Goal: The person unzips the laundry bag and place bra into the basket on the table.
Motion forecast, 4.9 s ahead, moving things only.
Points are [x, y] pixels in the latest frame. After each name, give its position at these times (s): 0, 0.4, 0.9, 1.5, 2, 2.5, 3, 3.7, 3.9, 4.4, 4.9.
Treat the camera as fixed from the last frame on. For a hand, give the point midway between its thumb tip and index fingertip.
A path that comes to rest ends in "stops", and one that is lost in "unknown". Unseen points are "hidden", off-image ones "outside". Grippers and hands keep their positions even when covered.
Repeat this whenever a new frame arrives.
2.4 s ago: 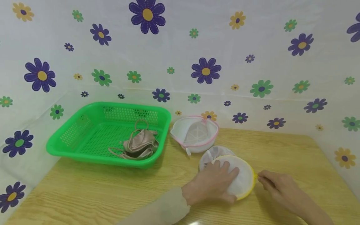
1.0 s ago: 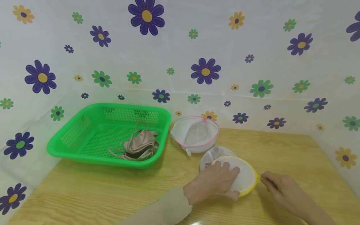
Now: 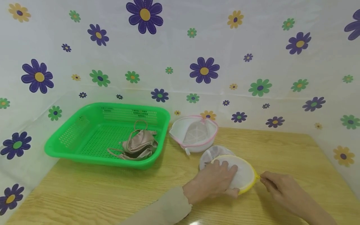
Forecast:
left hand: [225, 176] [225, 176] [225, 176] [226, 176] [226, 176] [226, 176] [226, 175] [220, 179] [218, 180] [219, 177] [219, 177]

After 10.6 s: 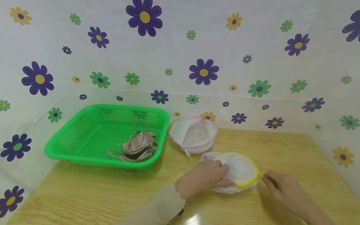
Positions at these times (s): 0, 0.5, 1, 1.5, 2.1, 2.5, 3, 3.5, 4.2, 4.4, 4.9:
right hand: [252, 176] [252, 178] [252, 179] [251, 179] [252, 183] [253, 184] [253, 185] [252, 181] [251, 170] stops

